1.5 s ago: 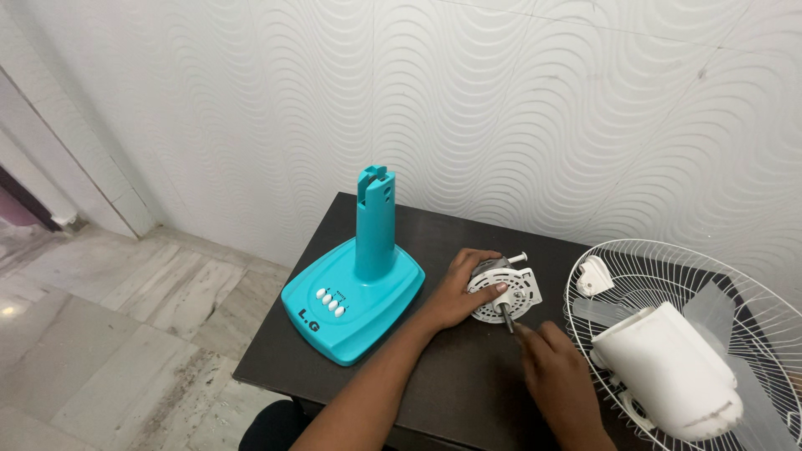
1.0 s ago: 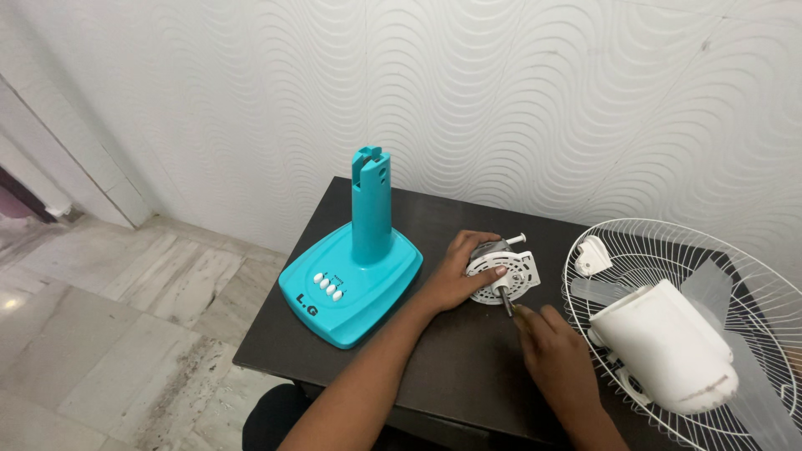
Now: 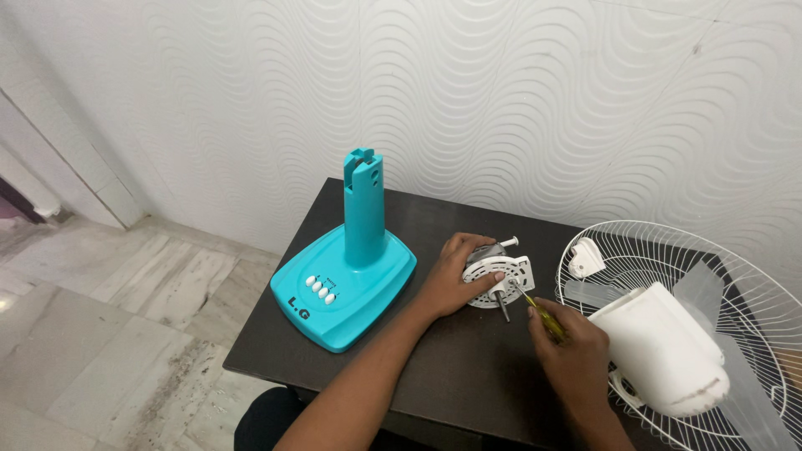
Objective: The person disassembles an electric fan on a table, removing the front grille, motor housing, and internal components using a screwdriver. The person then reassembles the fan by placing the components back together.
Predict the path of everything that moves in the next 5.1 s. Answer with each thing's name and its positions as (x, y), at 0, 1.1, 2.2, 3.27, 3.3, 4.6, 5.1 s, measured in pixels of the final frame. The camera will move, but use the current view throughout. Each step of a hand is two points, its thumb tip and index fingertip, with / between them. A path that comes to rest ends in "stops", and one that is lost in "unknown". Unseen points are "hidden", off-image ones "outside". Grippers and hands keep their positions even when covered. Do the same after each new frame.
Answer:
yellow-handled screwdriver: (539, 311) (530, 305) (536, 305) (536, 312) (536, 312) (538, 311) (549, 326)
left hand: (501, 278)/(491, 242) (501, 277)/(490, 242) (501, 278)/(490, 242) (502, 279)/(492, 242) (502, 279)/(492, 242) (502, 274)/(497, 261) (496, 268)/(499, 251)

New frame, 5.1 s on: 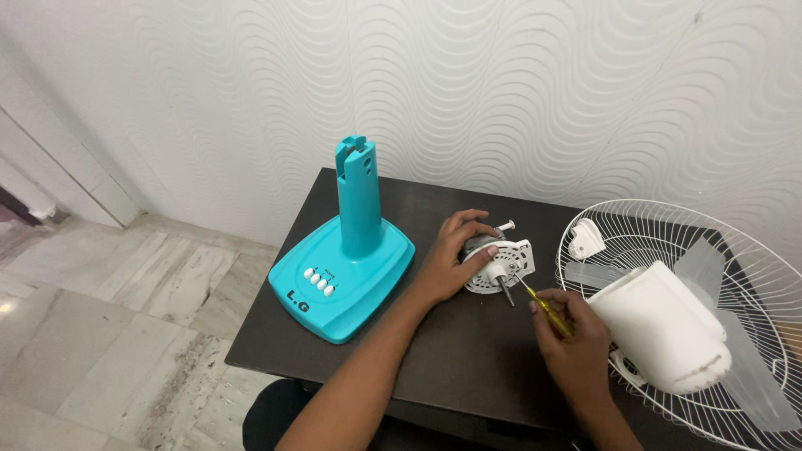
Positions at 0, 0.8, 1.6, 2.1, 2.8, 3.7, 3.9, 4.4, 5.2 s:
yellow-handled screwdriver: (545, 308) (506, 317) (506, 316) (500, 305) stops
left hand: (491, 253)/(493, 236) (497, 261)/(482, 231) (496, 259)/(475, 235) (495, 258)/(472, 235) (496, 256)/(471, 235) (495, 256)/(469, 234) (496, 255)/(470, 234) (498, 256)/(471, 230) (498, 259)/(476, 229)
right hand: (534, 308)/(541, 296) (503, 318)/(503, 304) (501, 314)/(506, 311) (500, 320)/(508, 303) (503, 318)/(511, 303) stops

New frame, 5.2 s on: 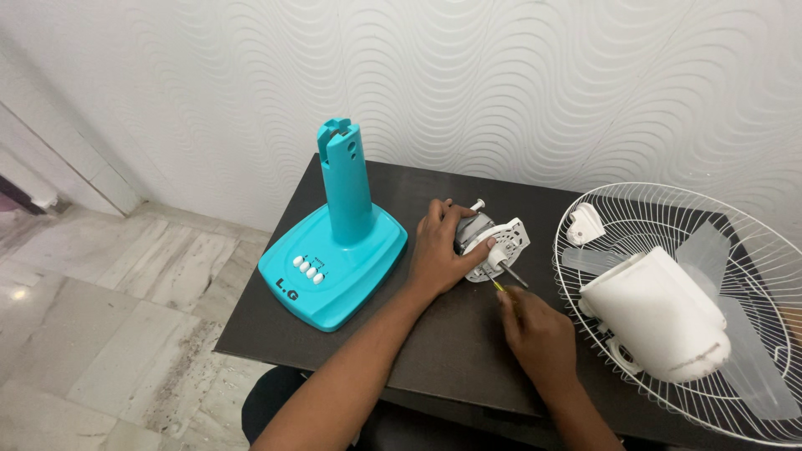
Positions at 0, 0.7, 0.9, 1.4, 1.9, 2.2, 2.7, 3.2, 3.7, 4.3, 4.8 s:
yellow-handled screwdriver: (501, 291) (498, 290) (505, 295) (504, 297) (512, 303) (508, 302) (502, 293) (503, 299) stops
left hand: (493, 242)/(471, 213) (491, 243)/(471, 212) (492, 245)/(471, 212) (496, 253)/(480, 246) (495, 253)/(475, 250) (493, 251)/(469, 255) (493, 250)/(469, 259) (493, 251)/(467, 262) (492, 253)/(470, 261) (492, 255)/(475, 260) (497, 257)/(482, 258)

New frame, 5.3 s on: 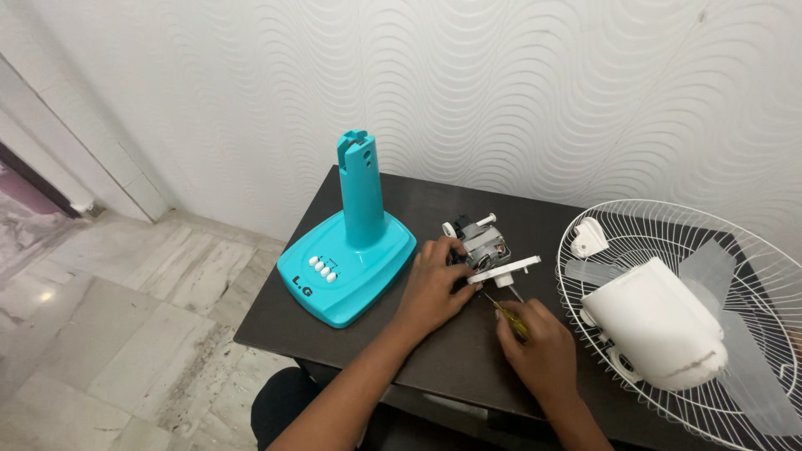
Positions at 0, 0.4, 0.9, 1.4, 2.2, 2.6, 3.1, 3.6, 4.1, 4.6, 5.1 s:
yellow-handled screwdriver: (508, 316) (520, 330) (541, 309) (533, 285) (534, 286) (524, 326) (545, 302) (530, 305) (533, 304) (542, 308) (548, 315)
white perforated round motor cover plate: (504, 272) (495, 270) (491, 274) (487, 271) (482, 278) (483, 277) (482, 278) (488, 293) (493, 300) (496, 292) (500, 296)
grey metal fan motor with shaft: (481, 246) (481, 245) (480, 246) (477, 243) (479, 246) (479, 243) (479, 244) (487, 260) (494, 264) (499, 259) (501, 258)
left hand: (477, 288)/(472, 275) (473, 280)/(463, 271) (475, 280)/(460, 272) (468, 274)/(461, 266) (466, 269)/(458, 277) (465, 270)/(457, 282) (460, 265)/(459, 278) (463, 266)/(464, 289) (467, 269)/(472, 289) (494, 341)/(476, 247) (500, 337)/(482, 275)
right hand: (498, 317)/(504, 306) (510, 326)/(512, 315) (535, 313)/(540, 295) (515, 282)/(527, 263) (516, 287)/(526, 274) (523, 327)/(524, 315) (502, 315)/(516, 300) (496, 312)/(504, 286) (508, 314)/(505, 302) (510, 307)/(511, 294) (513, 313)/(515, 299)

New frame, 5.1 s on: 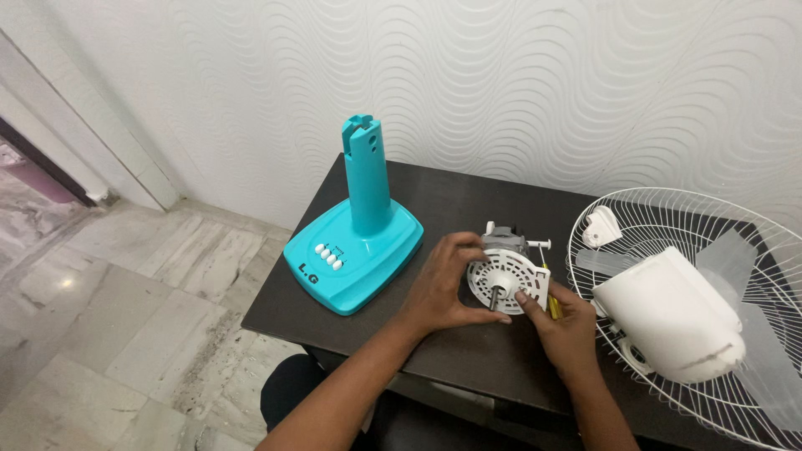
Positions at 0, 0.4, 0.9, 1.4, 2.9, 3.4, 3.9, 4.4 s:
yellow-handled screwdriver: (553, 299) (546, 300) (578, 316) (615, 273) (632, 290) (626, 304) (627, 289) (601, 299)
white perforated round motor cover plate: (504, 281) (500, 291) (526, 314) (561, 272) (574, 269) (575, 265) (565, 277) (540, 291)
left hand: (503, 321)/(485, 260) (501, 329)/(487, 270) (484, 269)/(485, 224) (498, 274)/(486, 244) (529, 342)/(559, 313) (529, 337)/(555, 306) (497, 270)/(559, 267) (517, 269)/(558, 253)
right hand: (518, 298)/(519, 284) (514, 306)/(516, 289) (546, 328)/(546, 310) (582, 289)/(595, 278) (590, 296)/(598, 287) (588, 286)/(590, 269) (587, 302)/(600, 290) (563, 325)/(566, 294)

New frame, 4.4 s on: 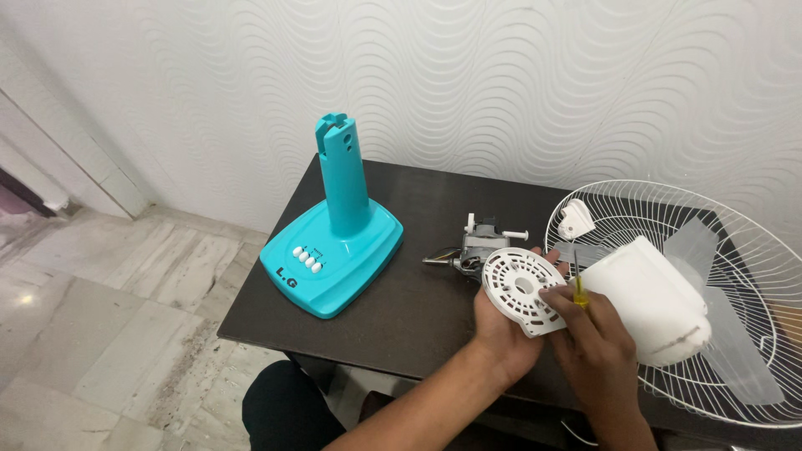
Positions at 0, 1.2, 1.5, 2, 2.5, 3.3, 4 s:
yellow-handled screwdriver: (580, 293) (571, 291) (570, 286) (567, 276) (602, 283) (570, 260) (570, 263)
white perforated round motor cover plate: (523, 288) (519, 288) (522, 292) (521, 295) (503, 284) stops
left hand: (500, 267)/(539, 250) (498, 265)/(539, 247) (497, 265)/(542, 251) (470, 260)/(546, 251) (450, 252)/(519, 238) (452, 250)/(522, 236) (451, 249)/(525, 236)
right hand: (545, 320)/(547, 290) (541, 323)/(544, 293) (537, 324)/(545, 295) (535, 324)/(546, 290) (571, 302)/(579, 255) (552, 266)/(546, 257) (550, 265)/(547, 254)

